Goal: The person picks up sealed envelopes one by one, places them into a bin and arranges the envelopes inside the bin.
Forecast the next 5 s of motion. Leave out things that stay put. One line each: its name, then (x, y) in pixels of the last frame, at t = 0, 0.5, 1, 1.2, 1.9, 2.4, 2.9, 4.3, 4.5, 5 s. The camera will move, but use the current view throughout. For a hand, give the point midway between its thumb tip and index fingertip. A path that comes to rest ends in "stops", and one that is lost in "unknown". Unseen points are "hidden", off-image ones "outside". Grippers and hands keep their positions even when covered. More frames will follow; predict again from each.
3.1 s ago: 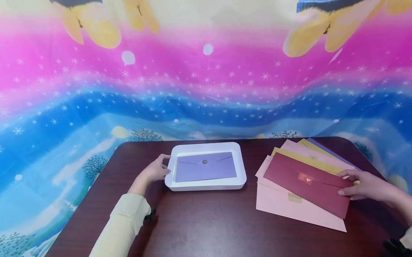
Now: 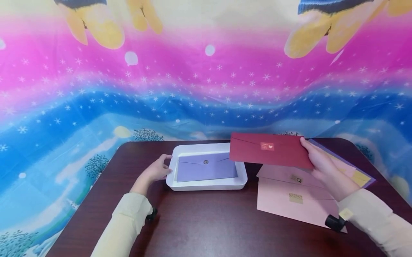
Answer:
dark red envelope with heart sticker: (270, 150) (251, 148) (231, 156) (224, 155) (214, 160) (211, 164) (206, 163) (205, 166) stops
right hand: (300, 138) (279, 138) (260, 144) (254, 146) (241, 149) (236, 151) (232, 155) (238, 151) stops

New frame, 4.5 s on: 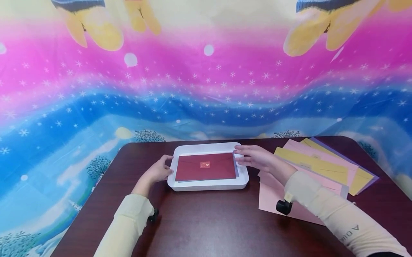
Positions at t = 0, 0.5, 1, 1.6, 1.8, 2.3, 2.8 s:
right hand: (239, 150) (240, 148) (252, 145) (273, 148) (280, 151) (295, 160) (304, 169)

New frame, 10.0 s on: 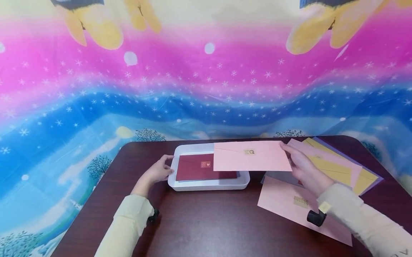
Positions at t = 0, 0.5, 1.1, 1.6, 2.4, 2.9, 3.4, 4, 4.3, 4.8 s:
pink envelope with small gold sticker: (251, 156) (237, 157) (221, 153) (215, 156) (208, 162) (206, 163) (205, 163) stops
right hand: (282, 144) (267, 144) (250, 142) (244, 143) (237, 147) (235, 150) (234, 151) (236, 149) (236, 148) (238, 146)

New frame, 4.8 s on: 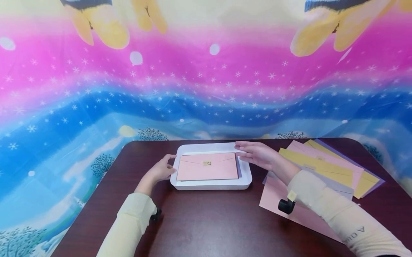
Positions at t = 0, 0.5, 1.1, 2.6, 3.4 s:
right hand: (241, 146) (245, 147) (264, 146) (326, 155) (331, 165)

